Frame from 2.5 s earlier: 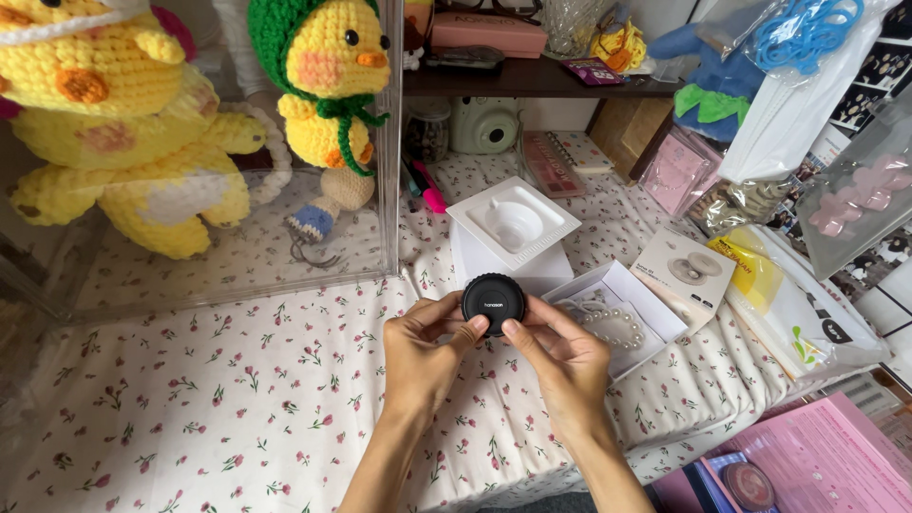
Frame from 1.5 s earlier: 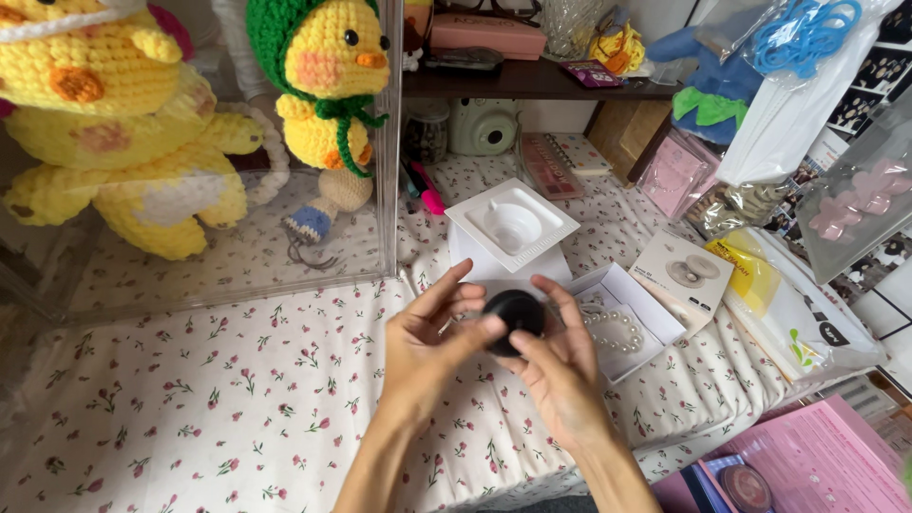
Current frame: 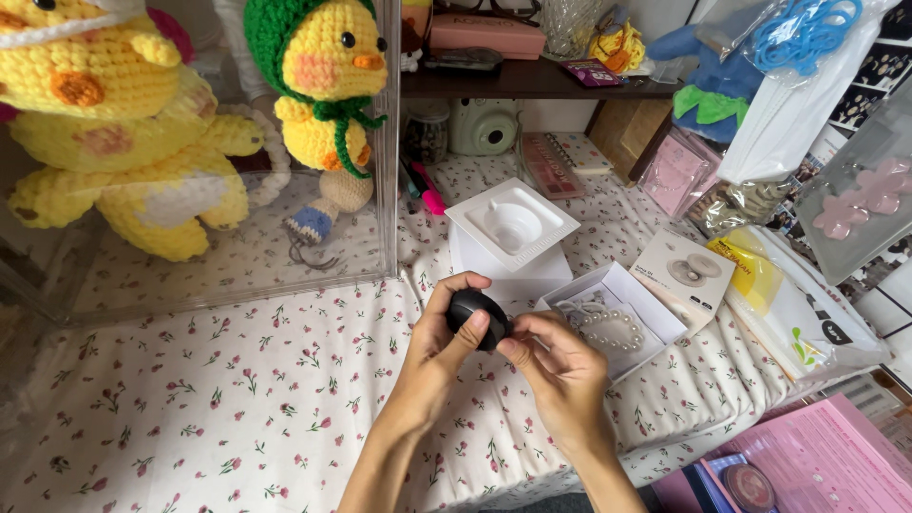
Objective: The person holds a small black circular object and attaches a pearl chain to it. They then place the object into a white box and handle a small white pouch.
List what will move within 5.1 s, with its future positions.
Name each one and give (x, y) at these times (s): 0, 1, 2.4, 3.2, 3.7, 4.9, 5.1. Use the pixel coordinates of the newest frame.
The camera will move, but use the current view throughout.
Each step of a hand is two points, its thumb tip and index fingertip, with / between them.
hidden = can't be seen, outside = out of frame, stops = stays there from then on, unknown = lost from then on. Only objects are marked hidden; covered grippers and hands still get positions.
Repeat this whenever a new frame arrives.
small round black earbud case: (477, 319) (475, 323) (485, 335) (477, 337) (476, 346) stops
left hand: (484, 315)/(486, 288) (500, 324)/(485, 298) (514, 352)/(506, 318) (501, 329)/(497, 307) (485, 321)/(486, 309) (501, 334)/(488, 334) (501, 336)/(489, 334)
right hand: (504, 345)/(507, 327) (505, 349)/(502, 336) (518, 368)/(519, 383) (511, 366)/(507, 365) (492, 369)/(505, 313) (497, 379)/(510, 326) (501, 378)/(513, 326)

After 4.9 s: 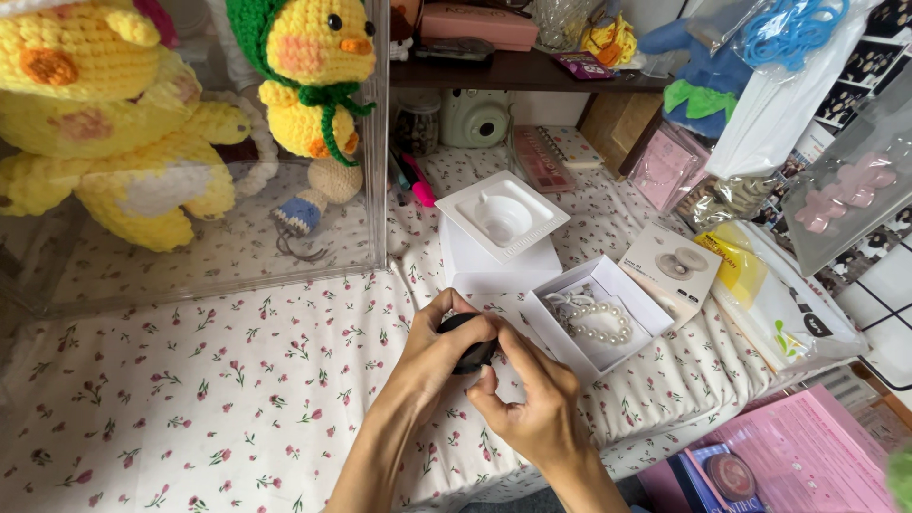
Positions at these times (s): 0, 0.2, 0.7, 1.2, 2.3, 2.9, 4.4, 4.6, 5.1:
small round black earbud case: (467, 342) (470, 342) (464, 314) (473, 314) (488, 330) (475, 320) (475, 311) (494, 312) (511, 311)
left hand: (492, 325)/(479, 325) (492, 326)/(480, 325) (486, 304)/(469, 286) (490, 317)/(482, 288) (495, 328)/(504, 294) (485, 314)/(481, 289) (475, 305)/(478, 291) (481, 315)/(488, 279) (505, 330)/(498, 298)
right hand: (487, 369)/(501, 316) (492, 369)/(504, 316) (495, 339)/(489, 316) (504, 339)/(492, 327) (522, 322)/(511, 312) (510, 331)/(502, 316) (490, 355)/(500, 308) (507, 330)/(517, 294) (531, 316)/(524, 286)

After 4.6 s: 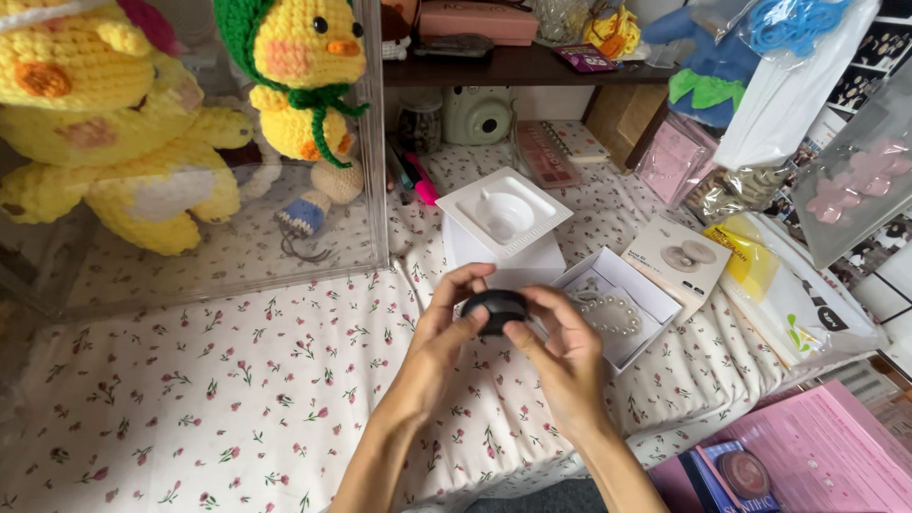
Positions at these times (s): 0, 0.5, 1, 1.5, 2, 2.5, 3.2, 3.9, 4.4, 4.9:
small round black earbud case: (494, 311) (511, 310) (507, 311) (506, 315) (503, 319) (517, 330) (491, 325) (478, 341) (492, 328) (502, 309)
left hand: (481, 314)/(488, 278) (505, 329)/(498, 296) (499, 329)/(503, 295) (493, 328)/(493, 299) (490, 332)/(492, 304) (533, 371)/(526, 289) (493, 343)/(501, 302) (492, 351)/(497, 313) (507, 346)/(496, 304) (497, 327)/(487, 275)
right hand: (508, 328)/(518, 292) (531, 315)/(525, 284) (541, 319)/(535, 290) (536, 323)/(529, 297) (528, 323)/(526, 301) (558, 306)/(535, 294) (510, 334)/(514, 312) (511, 359)/(496, 330) (529, 330)/(522, 301) (527, 329)/(530, 293)

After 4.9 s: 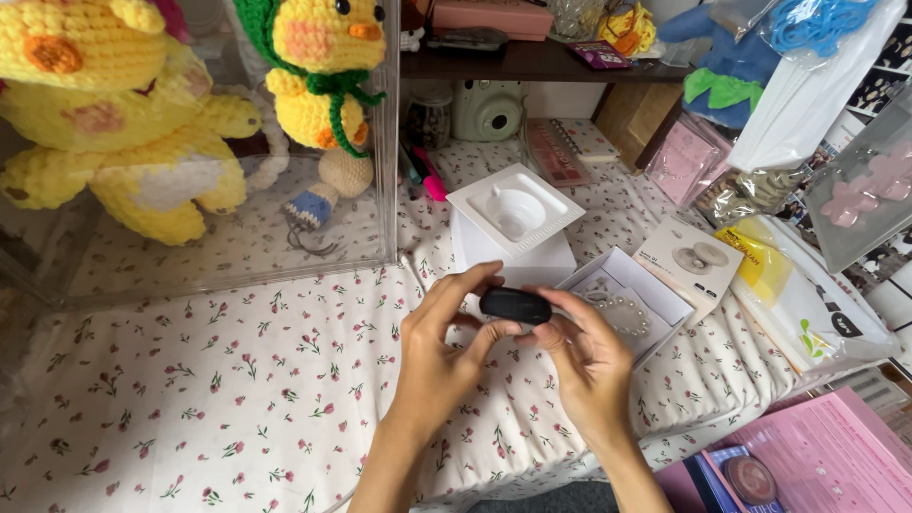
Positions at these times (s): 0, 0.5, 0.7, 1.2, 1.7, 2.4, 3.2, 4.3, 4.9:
small round black earbud case: (514, 306) (517, 315) (512, 322) (498, 341) (495, 352) stops
left hand: (509, 324)/(501, 272) (520, 326)/(507, 294) (526, 344)/(525, 297) (507, 363)/(512, 322) (505, 372)/(499, 342) (505, 358)/(499, 330) (530, 378)/(509, 337) (504, 358)/(500, 325) (504, 363)/(506, 332)
right hand: (538, 327)/(542, 291) (536, 338)/(549, 314) (535, 342)/(553, 296) (512, 366)/(515, 332) (491, 383)/(515, 351) (491, 369)/(511, 339) (499, 380)/(510, 361) (504, 367)/(511, 336) (501, 385)/(500, 355)

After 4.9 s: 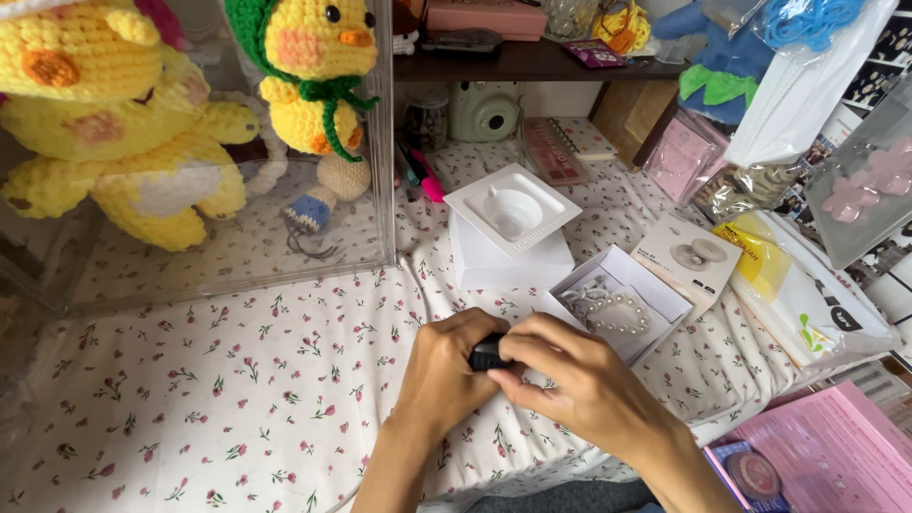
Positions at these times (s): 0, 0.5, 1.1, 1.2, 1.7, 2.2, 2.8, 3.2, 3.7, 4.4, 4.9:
small round black earbud case: (492, 352) (488, 349) (505, 367) (506, 367) (505, 360) (492, 339) (497, 353) (496, 356) (498, 363) (501, 364) (512, 373)
left hand: (505, 364)/(506, 333) (508, 358)/(502, 328) (537, 382)/(526, 355) (543, 380)/(531, 351) (540, 378)/(532, 342) (519, 348)/(512, 311) (525, 368)/(516, 331) (532, 371)/(518, 333) (535, 383)/(513, 343) (542, 379)/(519, 343) (549, 383)/(538, 347)
right hand: (502, 385)/(500, 355) (500, 368)/(511, 347) (526, 377)/(540, 364) (530, 375)/(541, 363) (526, 366)/(532, 358) (505, 364)/(524, 330) (538, 365)/(519, 348) (532, 362)/(517, 338) (523, 379)/(524, 364) (527, 367)/(524, 352) (539, 382)/(552, 368)

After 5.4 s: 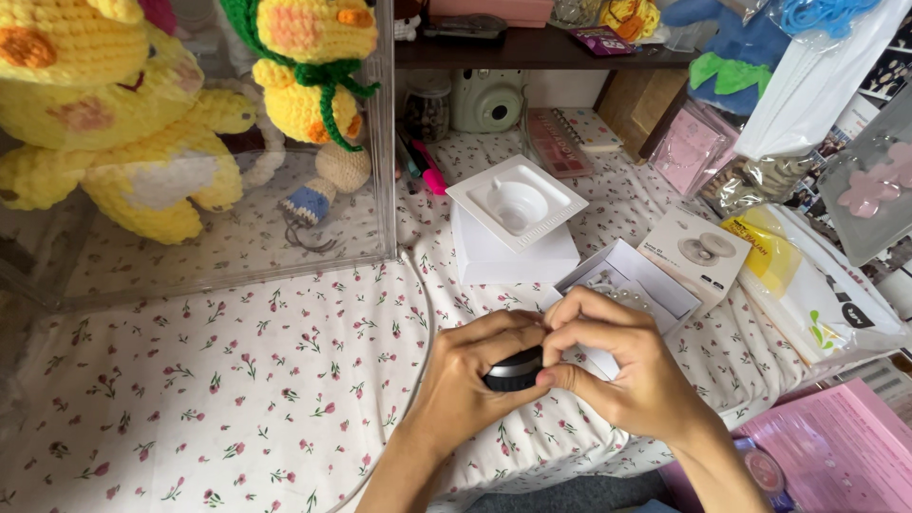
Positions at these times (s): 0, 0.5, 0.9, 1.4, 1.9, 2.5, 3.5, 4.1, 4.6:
small round black earbud case: (514, 369) (508, 357) (511, 356) (515, 358) (510, 361) (510, 359) (519, 365) (509, 342) (546, 309)
left hand: (555, 380)/(548, 336) (539, 377)/(532, 331) (545, 373)/(530, 330) (541, 381)/(526, 339) (544, 379)/(527, 336) (540, 379)/(525, 335) (548, 374)/(542, 336) (541, 357)/(526, 298) (521, 331)/(516, 302)
right hand: (540, 377)/(555, 364) (532, 380)/(538, 340) (538, 362)/(528, 343) (543, 373)/(537, 357) (537, 368)/(535, 357) (533, 366)/(530, 349) (542, 358)/(551, 355) (541, 322)/(518, 303) (591, 311)/(563, 279)

